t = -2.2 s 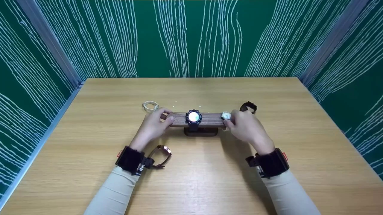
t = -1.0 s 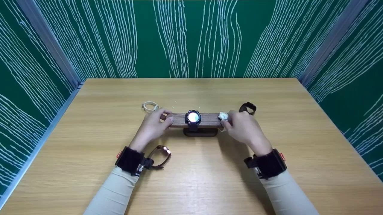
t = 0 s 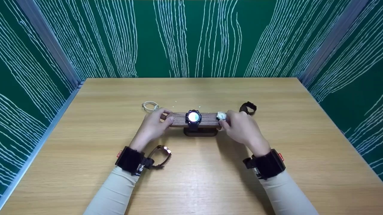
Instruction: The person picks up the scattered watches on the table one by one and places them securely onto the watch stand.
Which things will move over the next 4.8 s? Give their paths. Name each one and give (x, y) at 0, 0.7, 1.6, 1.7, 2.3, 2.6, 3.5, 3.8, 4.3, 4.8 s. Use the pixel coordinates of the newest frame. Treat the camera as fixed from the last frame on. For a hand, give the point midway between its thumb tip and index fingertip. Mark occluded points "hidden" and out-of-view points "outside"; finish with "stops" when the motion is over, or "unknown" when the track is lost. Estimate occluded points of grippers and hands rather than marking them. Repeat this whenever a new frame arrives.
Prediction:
small white-strap watch: (221, 116) (217, 117) (213, 117) (212, 117) (209, 118) stops
left hand: (181, 115) (181, 115) (180, 115) (180, 114) (180, 114) (180, 115) (181, 114) (181, 114) (179, 113) (169, 128)
right hand: (232, 122) (228, 123) (223, 123) (223, 123) (219, 123) (218, 124) (217, 125) (217, 125) (217, 125) (222, 116)

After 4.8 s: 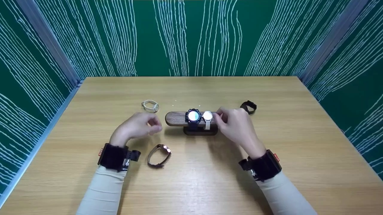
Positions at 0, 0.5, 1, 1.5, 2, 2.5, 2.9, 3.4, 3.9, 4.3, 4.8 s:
rose-gold watch with dark brown strap: (162, 153) (162, 153) (162, 154) (166, 153) (182, 135) (194, 126) (194, 123) (194, 124) (194, 125) (194, 123) (211, 105)
left hand: (169, 127) (166, 146) (167, 149) (172, 145) (187, 130) (196, 121) (196, 121) (195, 123) (195, 124) (194, 123) (179, 109)
right hand: (222, 115) (224, 112) (222, 114) (221, 115) (209, 121) (203, 126) (206, 126) (206, 128) (206, 130) (208, 127) (225, 111)

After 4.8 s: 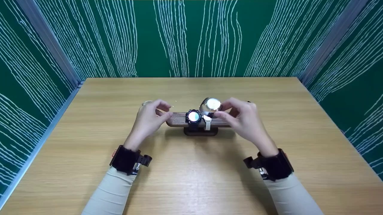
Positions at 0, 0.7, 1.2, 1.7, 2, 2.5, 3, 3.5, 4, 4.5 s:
rose-gold watch with dark brown strap: (211, 106) (228, 98) (235, 98) (238, 103) (237, 108) (235, 114) (234, 116) (232, 117) (230, 117) (228, 117)
right hand: (225, 111) (241, 103) (248, 102) (249, 107) (249, 112) (246, 118) (245, 121) (243, 122) (239, 122) (237, 123)

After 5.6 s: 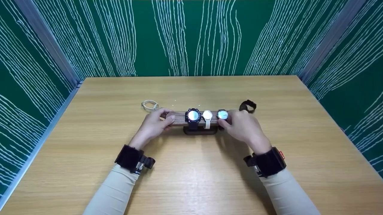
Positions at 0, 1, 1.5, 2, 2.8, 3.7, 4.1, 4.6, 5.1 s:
left hand: (182, 115) (182, 114) (182, 114) (182, 114) (182, 115) (182, 114) (181, 113) (165, 106) (162, 106)
right hand: (232, 123) (229, 123) (229, 123) (227, 123) (228, 124) (227, 124) (230, 121) (234, 108) (231, 104)

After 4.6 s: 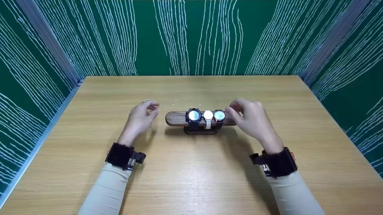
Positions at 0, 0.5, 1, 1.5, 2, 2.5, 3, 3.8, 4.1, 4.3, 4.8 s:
silver-rimmed watch with white strap: (151, 103) (151, 103) (153, 107) (156, 110) (162, 104) (190, 114) (202, 121) (202, 125) (204, 125) (204, 122) (227, 102)
left hand: (166, 106) (162, 106) (160, 114) (161, 111) (169, 106) (194, 118) (205, 123) (204, 125) (205, 125) (202, 121) (185, 108)
right hand: (235, 109) (232, 105) (230, 106) (229, 107) (229, 107) (220, 112) (213, 120) (213, 127) (214, 126) (217, 124) (239, 105)

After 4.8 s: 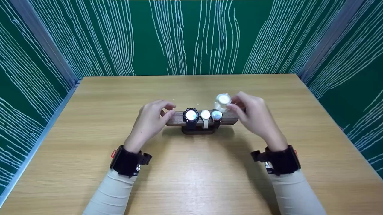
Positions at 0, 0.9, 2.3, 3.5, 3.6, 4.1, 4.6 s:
silver-rimmed watch with white strap: (223, 102) (239, 104) (235, 112) (232, 115) (232, 115) (230, 115) (228, 115)
right hand: (235, 104) (251, 106) (246, 117) (242, 121) (241, 122) (239, 121) (237, 123)

